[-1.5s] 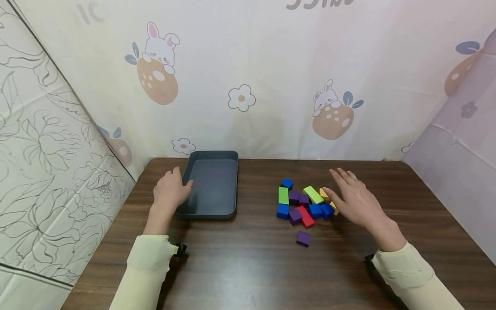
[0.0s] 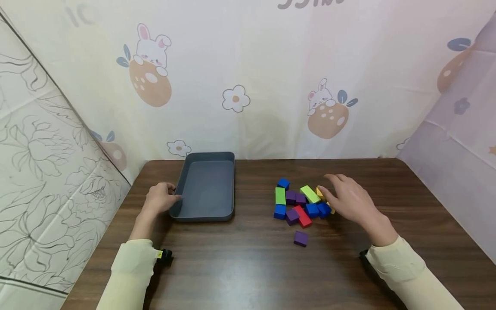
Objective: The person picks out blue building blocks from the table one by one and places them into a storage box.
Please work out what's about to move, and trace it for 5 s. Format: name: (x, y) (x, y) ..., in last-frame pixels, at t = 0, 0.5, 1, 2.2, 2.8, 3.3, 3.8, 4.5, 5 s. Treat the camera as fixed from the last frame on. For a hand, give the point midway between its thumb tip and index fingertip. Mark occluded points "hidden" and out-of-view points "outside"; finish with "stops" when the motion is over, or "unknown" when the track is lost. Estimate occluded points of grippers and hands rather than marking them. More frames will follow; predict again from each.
right hand: (330, 185) (326, 176) (313, 172) (295, 183) (292, 185) (290, 184) stops

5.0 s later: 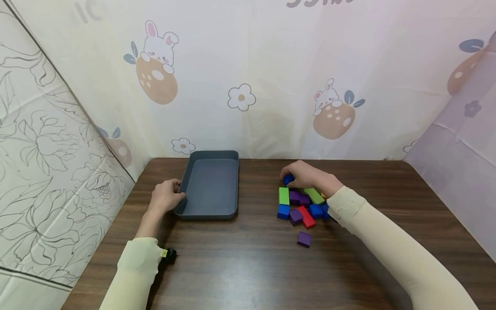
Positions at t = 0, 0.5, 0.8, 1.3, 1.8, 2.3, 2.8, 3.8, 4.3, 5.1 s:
blue cube block: (288, 179) (284, 174) (273, 169) (249, 164) (227, 169) (211, 174) (202, 181) hidden hidden (202, 185)
right hand: (292, 184) (286, 177) (275, 172) (251, 168) (229, 172) (214, 179) (206, 184) (204, 186) (203, 186) (214, 172)

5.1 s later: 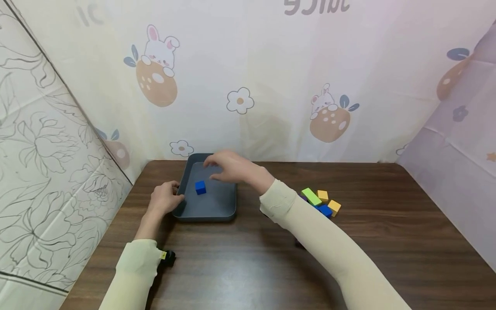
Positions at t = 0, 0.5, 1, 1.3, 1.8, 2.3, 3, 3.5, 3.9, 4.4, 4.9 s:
right hand: (213, 174) (227, 173) (249, 176) (260, 178) (272, 185) (280, 200) (285, 212) (284, 216) (282, 216) (280, 217) (280, 221)

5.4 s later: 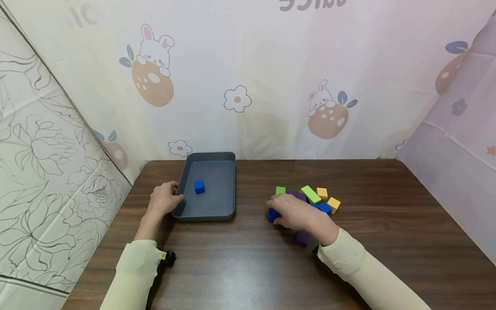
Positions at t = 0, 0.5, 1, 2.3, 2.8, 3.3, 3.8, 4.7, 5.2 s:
blue cube block: (274, 215) (272, 210) (266, 198) (225, 174) (214, 170) (209, 171) (205, 174) (202, 177) (202, 177)
right hand: (279, 221) (277, 214) (271, 203) (228, 177) (218, 172) (213, 173) (211, 174) (207, 177) (206, 176)

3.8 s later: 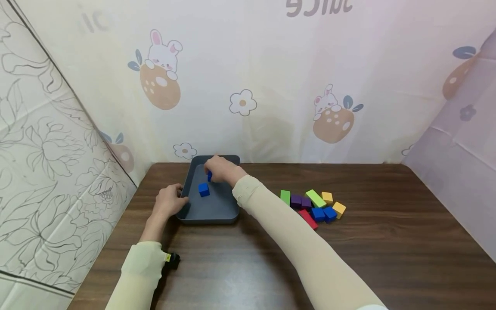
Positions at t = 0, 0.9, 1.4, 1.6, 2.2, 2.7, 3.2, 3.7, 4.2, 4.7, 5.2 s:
right hand: (216, 176) (212, 179) (211, 178) (211, 176) (219, 163) (233, 158) (250, 171) (256, 174) (268, 176) (288, 187) (309, 198)

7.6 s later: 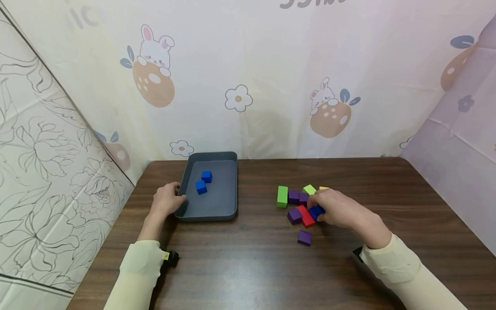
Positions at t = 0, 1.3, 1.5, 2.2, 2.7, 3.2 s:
blue cube block: (316, 212) (314, 208) (310, 206) (289, 192) (268, 184) (250, 180)
right hand: (322, 217) (319, 212) (315, 210) (296, 194) (274, 188) (255, 183)

